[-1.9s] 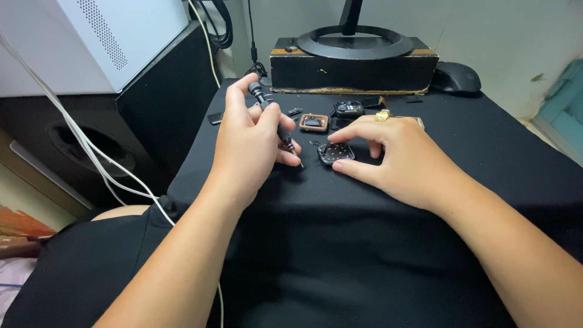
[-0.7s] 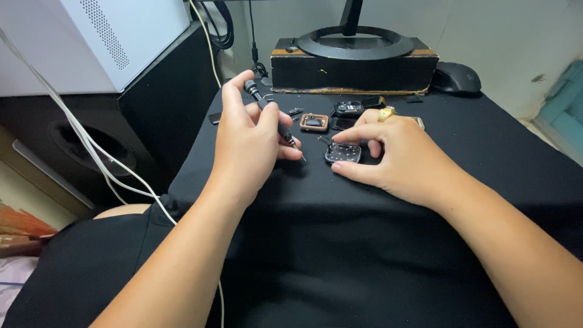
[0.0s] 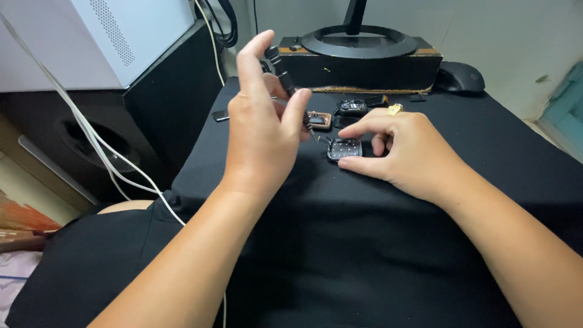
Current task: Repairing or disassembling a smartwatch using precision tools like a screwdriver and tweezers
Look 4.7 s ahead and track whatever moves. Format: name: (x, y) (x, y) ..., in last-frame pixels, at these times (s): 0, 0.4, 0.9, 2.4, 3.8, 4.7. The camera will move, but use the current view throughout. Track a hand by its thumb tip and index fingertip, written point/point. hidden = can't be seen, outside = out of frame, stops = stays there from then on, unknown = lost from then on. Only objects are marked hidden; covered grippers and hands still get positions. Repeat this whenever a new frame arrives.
black precision screwdriver: (290, 89) (308, 91) (312, 94) (331, 94) stops
left hand: (302, 92)/(268, 36) (319, 92)/(290, 41) (321, 99)/(300, 47) (335, 103)/(331, 39) (335, 105)/(332, 38) (334, 109)/(331, 38)

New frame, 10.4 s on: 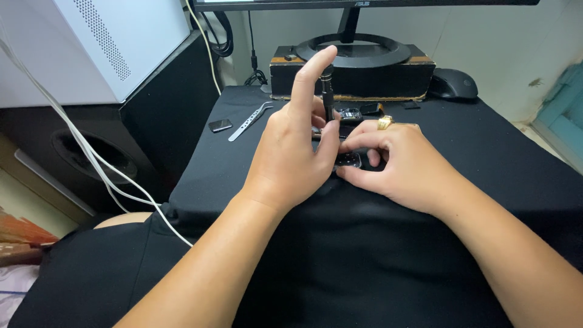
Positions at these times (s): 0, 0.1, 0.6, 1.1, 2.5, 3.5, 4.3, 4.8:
left hand: (330, 128)/(329, 53) (329, 127)/(328, 51) (331, 130)/(328, 52) (331, 122)/(329, 51) (334, 125)/(330, 52) (335, 127)/(331, 53) (328, 127)/(330, 52) (332, 122)/(312, 47)

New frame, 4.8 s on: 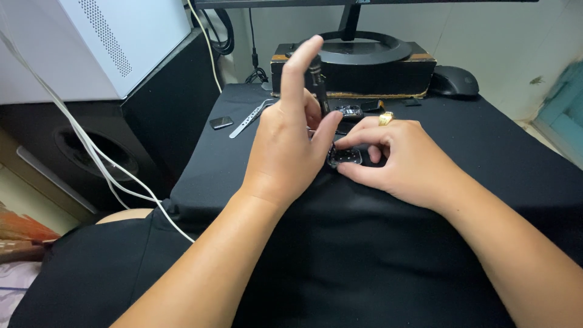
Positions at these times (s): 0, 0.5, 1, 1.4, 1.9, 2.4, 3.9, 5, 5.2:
black precision screwdriver: (322, 98) (268, 87) (245, 97) (237, 98) (287, 94) (308, 104) (323, 102) stops
left hand: (332, 118)/(313, 43) (287, 98)/(235, 40) (258, 102)/(249, 88) (250, 98)/(237, 89) (301, 98)/(260, 46) (319, 119)/(296, 58) (328, 120)/(323, 52) (323, 118)/(323, 50) (329, 121)/(321, 49)
right hand: (340, 171)/(332, 150) (340, 174)/(331, 144) (340, 173)/(330, 143) (340, 175)/(342, 152) stops

